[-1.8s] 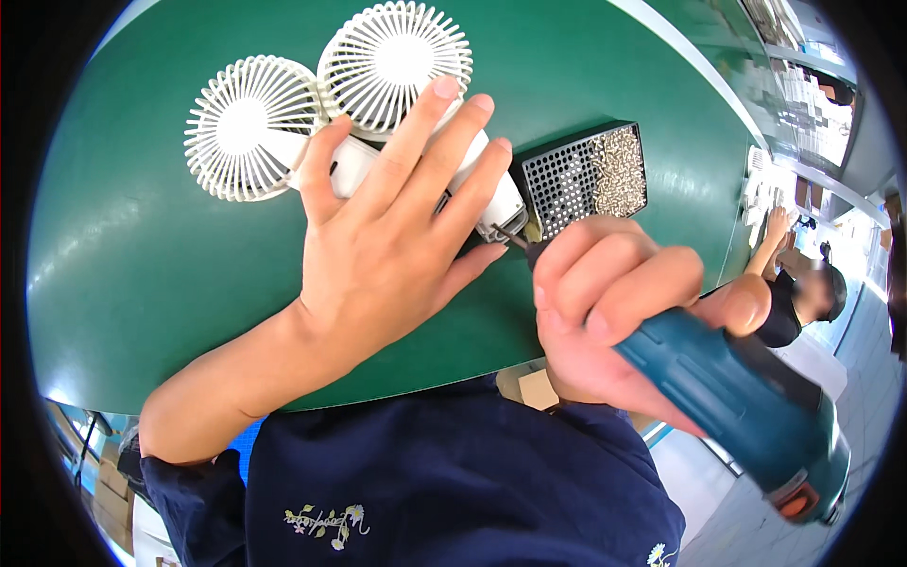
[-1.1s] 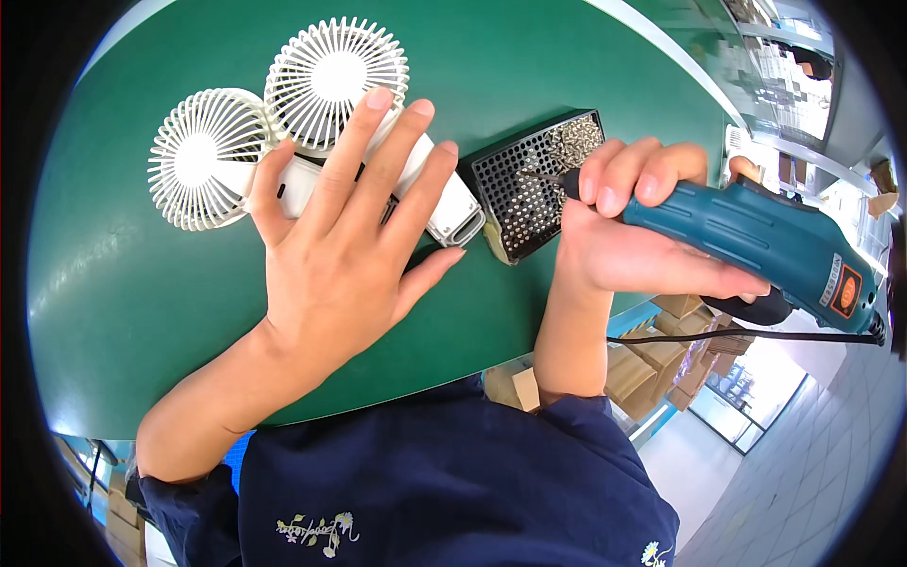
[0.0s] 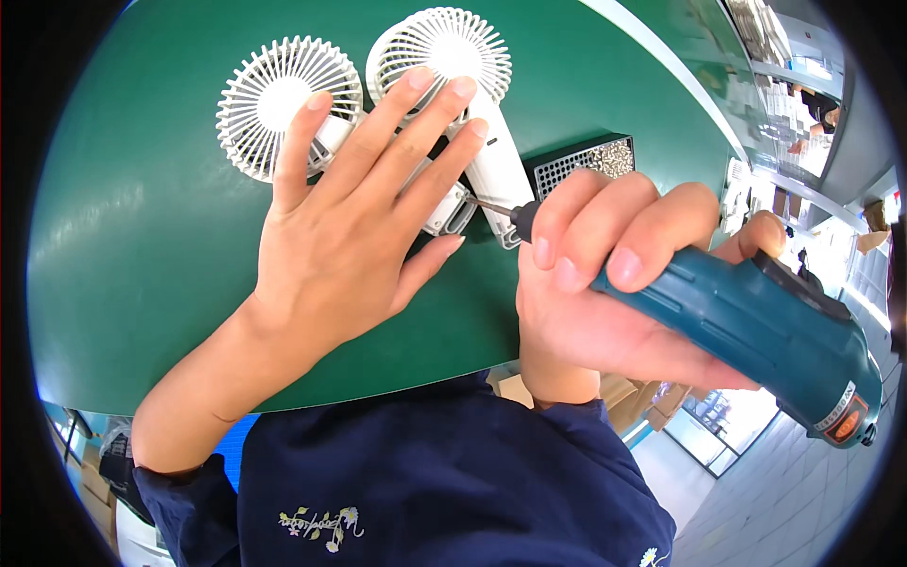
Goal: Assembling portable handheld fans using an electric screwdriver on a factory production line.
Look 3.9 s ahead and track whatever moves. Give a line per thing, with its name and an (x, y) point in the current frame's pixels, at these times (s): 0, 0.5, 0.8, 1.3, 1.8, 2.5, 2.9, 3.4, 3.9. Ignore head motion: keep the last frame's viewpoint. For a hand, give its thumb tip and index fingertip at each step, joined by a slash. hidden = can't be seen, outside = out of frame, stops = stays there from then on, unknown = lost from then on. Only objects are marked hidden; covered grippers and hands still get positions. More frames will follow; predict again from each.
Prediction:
teal electric screwdriver: (701, 305) (712, 301) (739, 255) (734, 241) (735, 234) (702, 362) (671, 368) (656, 360) (722, 357)
white handheld fan: (337, 142) (340, 139) (327, 141) (326, 140) (333, 137) (344, 134) (352, 131) (352, 125) (358, 135)
left hand: (435, 232)/(470, 131) (432, 232)/(472, 130) (422, 230)/(462, 127) (416, 226)/(454, 122) unknown
right hand: (754, 404)/(800, 227) (764, 381)/(807, 228) (760, 326)/(778, 202) (750, 309)/(744, 179) (748, 309)/(744, 176) (743, 436)/(797, 302) (710, 466)/(759, 309) (696, 455)/(753, 286) (751, 411)/(746, 283)

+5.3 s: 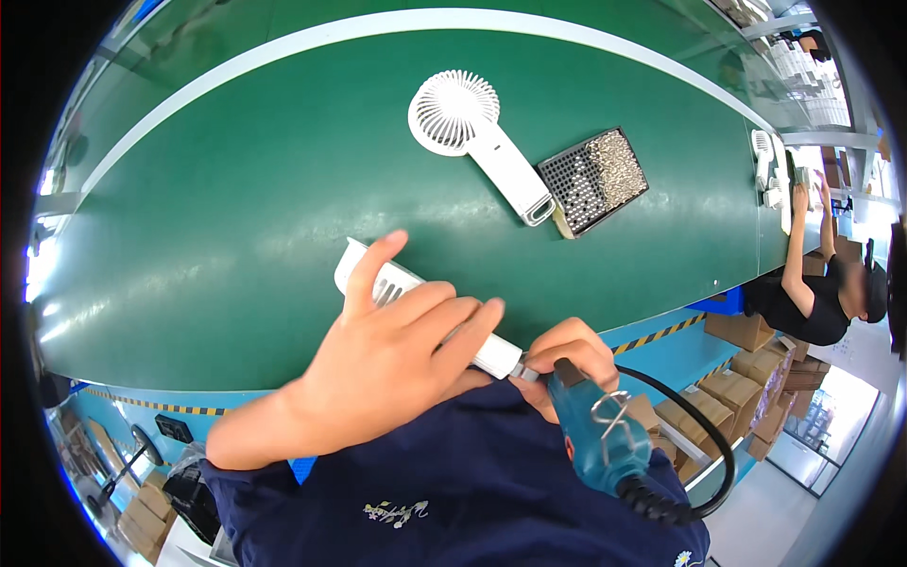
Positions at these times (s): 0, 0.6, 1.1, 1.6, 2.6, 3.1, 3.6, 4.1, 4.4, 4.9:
teal electric screwdriver: (595, 425) (599, 404) (613, 382) (614, 373) (575, 299) (642, 421) (623, 379) (740, 254) (744, 235) (594, 268)
white handheld fan: (418, 305) (416, 327) (465, 352) (432, 320) (464, 339) (522, 272) (605, 281) (759, 189) (762, 191) (777, 188)
white handheld fan: (482, 142) (482, 142) (482, 142) (482, 142) (482, 142) (482, 142) (482, 142) (482, 142) (467, 161) (500, 260)
left hand: (473, 363)/(482, 317) (469, 371)/(488, 337) (486, 401)/(510, 290) (463, 332)/(454, 346) (476, 350)/(468, 336) (524, 295)/(514, 322) (554, 311)/(557, 319) (483, 208)/(534, 118) (457, 190)/(486, 150) (483, 289)/(526, 245)
right hand: (510, 376)/(537, 362) (526, 377)/(534, 359) (536, 381)/(555, 362) (530, 384)/(546, 358) (527, 372)/(531, 365) (518, 402)/(554, 372) (557, 376)/(578, 353) (759, 230)/(756, 235) (757, 213)/(751, 215) (557, 311)/(560, 306)

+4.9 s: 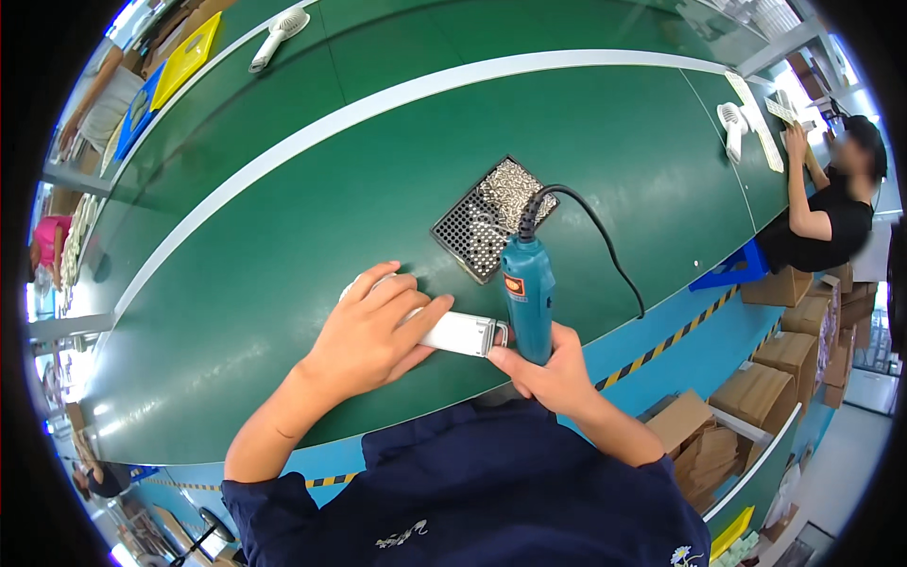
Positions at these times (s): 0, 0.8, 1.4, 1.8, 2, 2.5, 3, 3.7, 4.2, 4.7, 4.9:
teal electric screwdriver: (529, 301) (515, 324) (715, 208) (722, 238) (712, 244) (628, 185) (581, 165) (556, 178) (504, 224) (486, 241) (531, 222)
white handheld fan: (418, 323) (406, 354) (725, 139) (715, 121) stops
white handheld fan: (279, 35) (279, 35) (279, 35) (279, 35) outside (352, 240) (408, 259) (410, 252) (431, 234) stops
left hand: (427, 347)/(445, 302) (431, 373)/(440, 329) (361, 207)/(338, 156) (337, 48)/(301, 33) (290, 53)/(279, 52) (354, 301)/(317, 255) (428, 317)/(416, 252) (431, 310)/(419, 252) (434, 304)/(424, 241) unknown
right hand: (498, 351)/(506, 344) (489, 376)/(487, 350) (725, 176)/(718, 174) (719, 218)/(709, 215) (721, 221)/(697, 202) (723, 218)/(617, 104) (672, 196)/(547, 99) (653, 196)/(520, 99) (574, 253)/(465, 152) (539, 289)/(448, 176) (609, 245)/(497, 143)

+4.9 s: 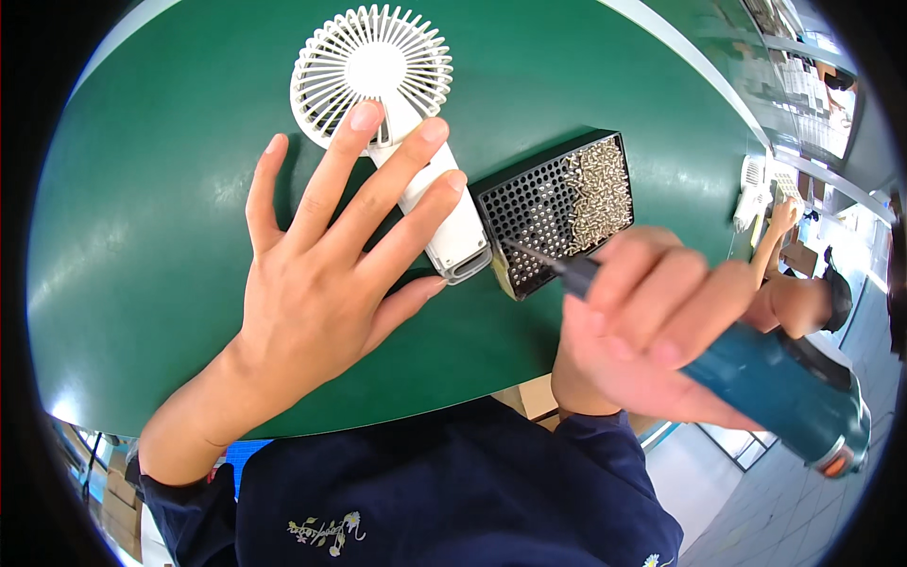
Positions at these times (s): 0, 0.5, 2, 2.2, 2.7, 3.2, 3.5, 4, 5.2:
teal electric screwdriver: (723, 361) (728, 319) (655, 433) (656, 428) (589, 290) (551, 314) (507, 303) (511, 325) (709, 227)
white handheld fan: (410, 137) (412, 137) (291, 216) (286, 229) (175, 482) outside (273, 548) (379, 486) (763, 208)
right hand: (768, 449)/(810, 308) (772, 419)/(804, 259) (695, 528)/(746, 388) (704, 513)/(752, 384) (506, 321)/(528, 286) (490, 354)/(498, 340) (444, 365)/(448, 355) (444, 392)/(446, 378) (707, 205)/(702, 209)

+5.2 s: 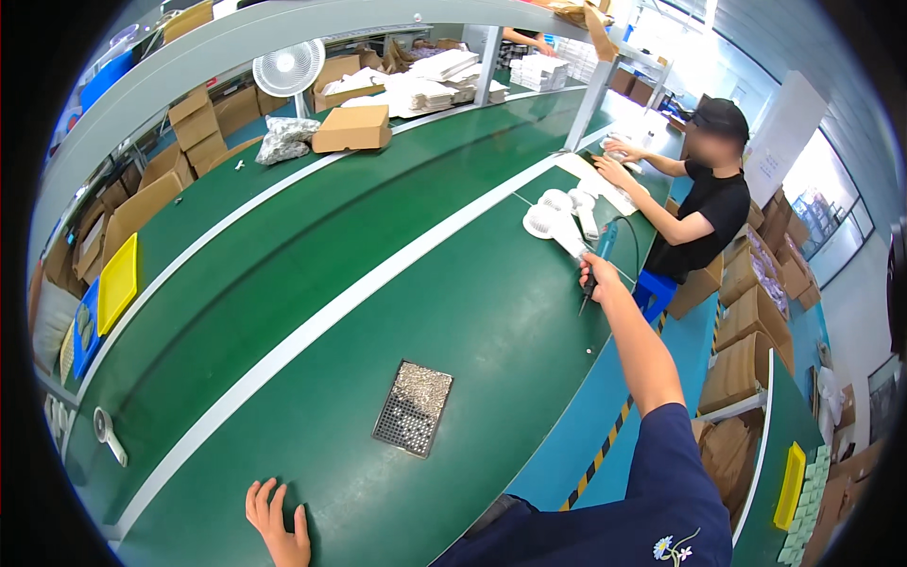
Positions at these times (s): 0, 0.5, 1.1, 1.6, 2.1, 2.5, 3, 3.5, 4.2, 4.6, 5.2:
teal electric screwdriver: (601, 258) (607, 275) (583, 357) (465, 347) (454, 358) (445, 373) (433, 429) (425, 438) (459, 355) (455, 348) (452, 358)
white handheld fan: (108, 434) (108, 434) (154, 414) (332, 448) (337, 436) (335, 434) (337, 436) (339, 436) (337, 438) stops
left hand: (298, 513)/(282, 491) (164, 449)/(130, 453) (149, 439)/(155, 426) (375, 508)/(346, 475) (400, 488)/(366, 453) (404, 475)/(368, 442) (410, 464)/(370, 431) (411, 463)/(372, 430) (410, 464)/(369, 435) (410, 468)/(367, 438) (414, 472)/(369, 436)
right hand: (583, 251)/(584, 258) (611, 245)/(607, 256) (631, 379)/(560, 313) (530, 364)/(423, 320) (525, 362)/(412, 322) (517, 378)/(398, 335) (478, 453)/(389, 388) (469, 453)/(380, 402) (526, 355)/(415, 321) (521, 348)/(414, 318) (524, 370)/(409, 331)

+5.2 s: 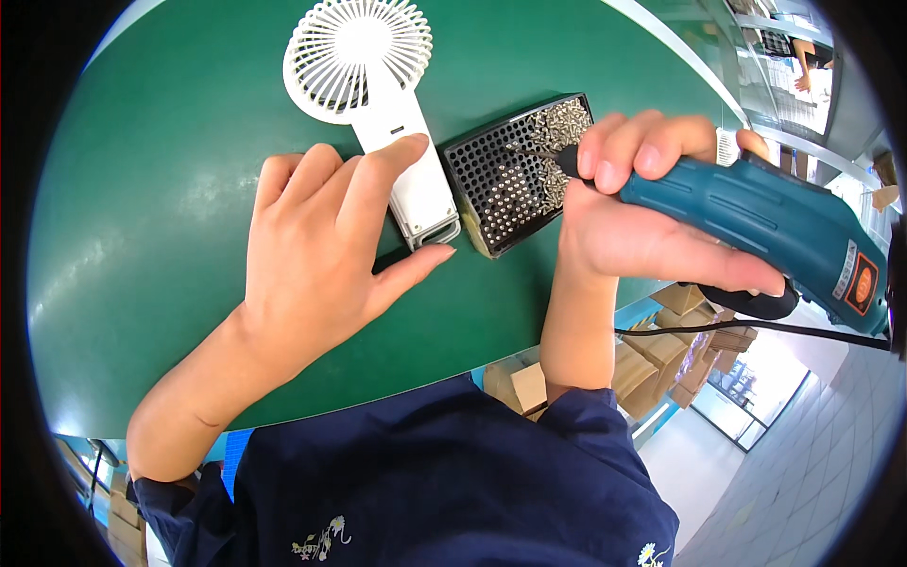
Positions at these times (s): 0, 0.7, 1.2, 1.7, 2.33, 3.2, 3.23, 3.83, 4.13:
teal electric screwdriver: (730, 206) (701, 276) (691, 253) (688, 275) (689, 311) (674, 354) (689, 346) (570, 260) (518, 255)
white handheld fan: (383, 113) (405, 103) (398, 103) (401, 105) (409, 101) (403, 104) (406, 105) (350, 193) (324, 240)
left hand: (426, 245)/(418, 140) (438, 235)/(439, 135) (433, 240)/(430, 140) (429, 225)/(437, 135) (428, 222)/(446, 135) (432, 236)/(447, 137) (432, 236)/(447, 136) (395, 236)/(415, 216) (354, 283)/(385, 256)
right hand: (766, 320)/(757, 129) (787, 361)/(782, 185) (763, 337)/(748, 153) (768, 371)/(762, 177) (749, 414)/(773, 206) (729, 458)/(778, 286) (739, 444)/(791, 276) (503, 285)/(509, 264) (456, 300)/(461, 287)

